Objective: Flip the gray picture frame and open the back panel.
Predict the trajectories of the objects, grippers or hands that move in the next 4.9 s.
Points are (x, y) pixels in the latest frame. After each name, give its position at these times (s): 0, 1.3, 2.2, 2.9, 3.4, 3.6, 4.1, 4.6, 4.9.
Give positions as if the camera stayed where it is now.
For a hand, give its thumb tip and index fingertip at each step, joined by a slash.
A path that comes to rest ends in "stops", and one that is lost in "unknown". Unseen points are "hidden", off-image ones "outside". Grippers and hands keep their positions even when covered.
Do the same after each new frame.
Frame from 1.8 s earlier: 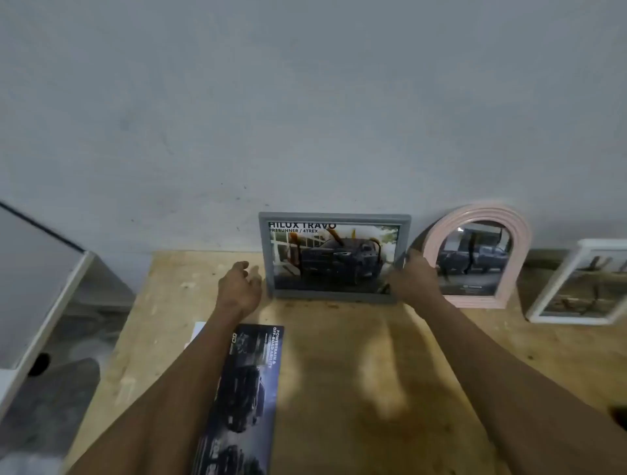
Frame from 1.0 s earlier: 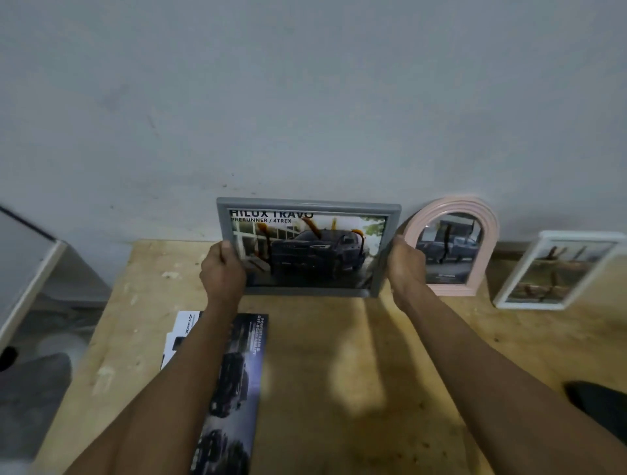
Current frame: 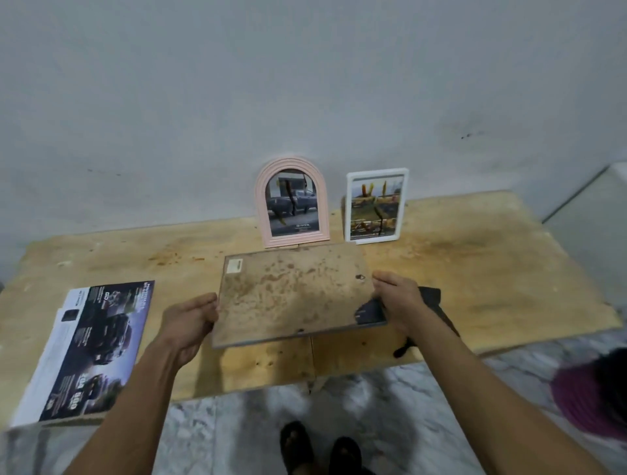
gray picture frame: (297, 296) (322, 326) stops
brown spotted back panel: (296, 293) (322, 324) (324, 321) (336, 321) (341, 322) (344, 321) (350, 319) (356, 319) (348, 323)
left hand: (216, 317)/(217, 300) (298, 338)/(271, 312) (301, 357)/(271, 307) (303, 351)/(265, 310) (281, 335)/(262, 311) (279, 341)/(263, 312) (277, 342)/(266, 309) (279, 348)/(265, 312) (287, 309)/(290, 339)
right hand: (369, 291)/(369, 279) (381, 332)/(385, 322) (371, 319)/(390, 323) (381, 318)/(395, 323) (391, 315)/(394, 312) (393, 315)/(394, 311) (399, 311)/(399, 306) (411, 313)/(408, 306) (405, 315)/(405, 309)

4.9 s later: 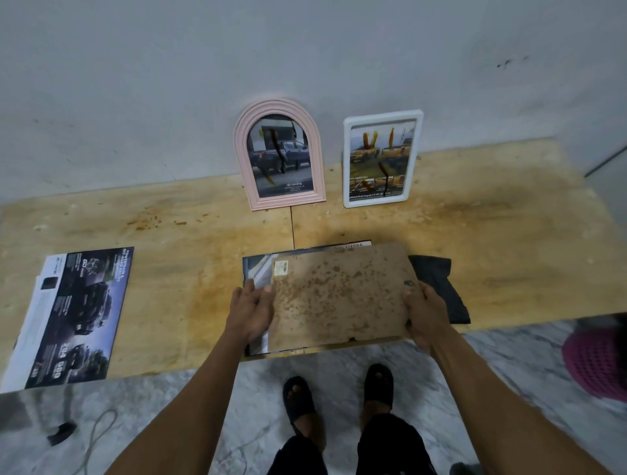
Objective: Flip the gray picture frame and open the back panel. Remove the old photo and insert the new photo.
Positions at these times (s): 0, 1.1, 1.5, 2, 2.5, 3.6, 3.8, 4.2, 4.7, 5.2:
brown spotted back panel: (341, 297) (422, 250) (425, 246) (435, 237) stops
Hilux double cab photo sheet: (260, 275) (260, 275) (260, 275) (260, 275) (315, 299) (310, 298) (307, 298) (294, 288) (228, 259) (181, 305)
left hand: (271, 283)/(275, 314) (393, 256)/(386, 248) (401, 243)/(397, 244) (369, 246)/(357, 241) (276, 304)/(260, 300) (242, 292)/(247, 291) (244, 286)/(243, 291) (225, 278)/(224, 283) (161, 305)/(161, 312) (125, 328)/(118, 323)
right hand: (406, 292)/(407, 283) (481, 246)/(496, 239) (477, 244)/(493, 230) (448, 237)/(465, 220) (364, 299)/(370, 285) (334, 318)/(369, 290) (340, 307)/(375, 289) (349, 280)/(370, 284) (242, 267)/(264, 258) (198, 284)/(210, 272)

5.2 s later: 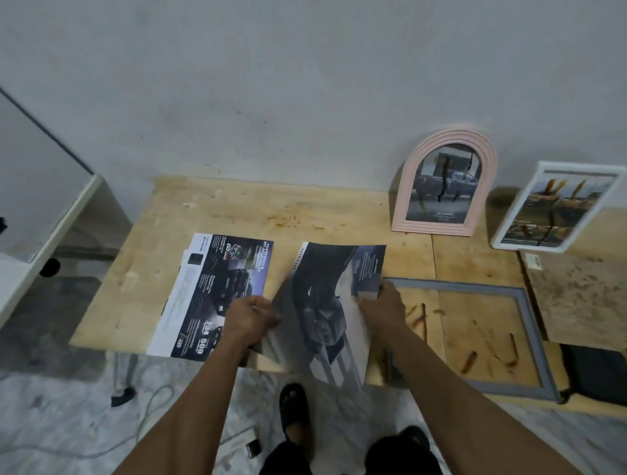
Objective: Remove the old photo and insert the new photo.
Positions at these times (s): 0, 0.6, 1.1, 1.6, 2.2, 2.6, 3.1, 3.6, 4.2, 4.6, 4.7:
Hilux double cab photo sheet: (326, 311) (318, 311) (295, 307) stops
purple truck photo sheet with white strip: (214, 296) (214, 296) (214, 296) (225, 298) (211, 288) (276, 254) (438, 277) (471, 336) (475, 340) (466, 339) (464, 338)
left hand: (279, 323)/(271, 316) (276, 324)/(262, 321) (211, 298)/(197, 293) (192, 305)/(170, 294) (170, 271)/(157, 290) (241, 225)/(235, 227) (386, 255)/(369, 266) (426, 325)/(418, 313) (424, 331)/(409, 314) (414, 334)/(392, 315) (414, 333)/(390, 317)
right hand: (357, 296)/(365, 286) (348, 312)/(360, 288) (277, 294)/(279, 287) (242, 298)/(256, 294) (240, 286)/(238, 284) (328, 242)/(350, 238) (510, 291)/(520, 276) (556, 335)/(553, 332) (557, 360)/(559, 358) (546, 353)/(549, 348) (546, 355)/(553, 351)

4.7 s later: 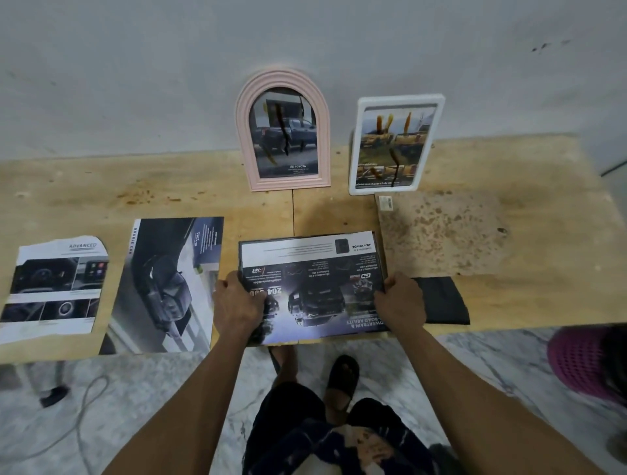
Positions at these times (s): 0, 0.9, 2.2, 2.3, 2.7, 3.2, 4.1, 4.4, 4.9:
brown spotted back panel: (444, 233) (444, 233) (444, 233) (444, 233) (444, 233) (449, 235) (329, 275) (331, 288) (355, 278)
left hand: (263, 293)/(241, 281) (271, 327)/(243, 286) (274, 281)/(239, 263) (287, 259)/(254, 238) (390, 233)/(367, 217) (408, 233)/(404, 234) (282, 275)/(254, 277) (285, 292)/(265, 297) (248, 299)/(237, 287)
right hand: (381, 291)/(386, 287) (341, 309)/(370, 284) (364, 280)/(385, 274) (379, 267)/(398, 265) (467, 256)/(474, 246) (504, 229)/(514, 225) (370, 260)/(400, 239) (372, 278)/(406, 247) (387, 274)/(416, 242)

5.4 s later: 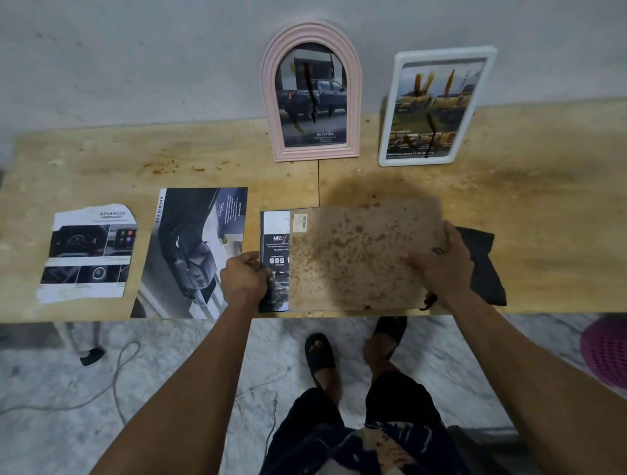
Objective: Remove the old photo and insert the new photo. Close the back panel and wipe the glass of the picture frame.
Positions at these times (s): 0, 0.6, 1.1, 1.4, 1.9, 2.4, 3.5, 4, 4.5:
gray picture frame: (333, 260) (335, 260) (333, 261) (334, 260) (334, 260) (334, 260) (334, 230) (315, 163) (321, 249)
brown spotted back panel: (369, 255) (345, 257) (333, 260) (334, 260) (335, 259) (333, 259) (332, 220) hidden hidden
purple truck photo sheet with white strip: (276, 260) (276, 260) hidden hidden hidden hidden hidden (312, 173) (320, 250)
left hand: (268, 270)/(260, 257) (267, 264)/(258, 253) (278, 259)/(259, 256) (320, 290)/(266, 252) (320, 293)/(272, 231) (311, 293)/(283, 228) (248, 217)/(249, 224) (189, 132)/(220, 160) (236, 213)/(239, 218)
right hand: (404, 252)/(445, 222) (376, 252)/(418, 231) (373, 259)/(405, 236) (374, 284)/(410, 234) (371, 284)/(387, 223) (360, 287)/(374, 229) (440, 204)/(414, 221) (439, 153)/(436, 142) (396, 242)/(407, 209)

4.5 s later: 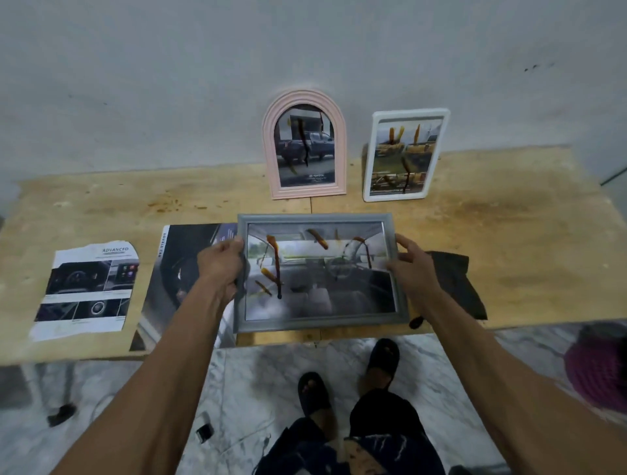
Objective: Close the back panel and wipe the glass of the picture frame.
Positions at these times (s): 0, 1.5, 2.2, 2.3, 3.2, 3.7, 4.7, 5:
gray picture frame: (319, 272) (331, 276) stops
black cloth: (455, 284) (455, 284) (438, 275) (435, 272) (390, 242) (371, 251) (333, 251) (322, 252)
left hand: (242, 242)/(245, 246) (273, 285)/(267, 272) (267, 284)/(267, 266) (266, 285)/(267, 267) (270, 271)/(263, 256) stops
right hand: (386, 262)/(392, 234) (388, 280)/(392, 270) (435, 278)/(439, 269) (443, 273)/(442, 269) (394, 243)/(404, 232) (369, 251)/(371, 231) (327, 253)/(331, 235) (315, 254)/(319, 236)

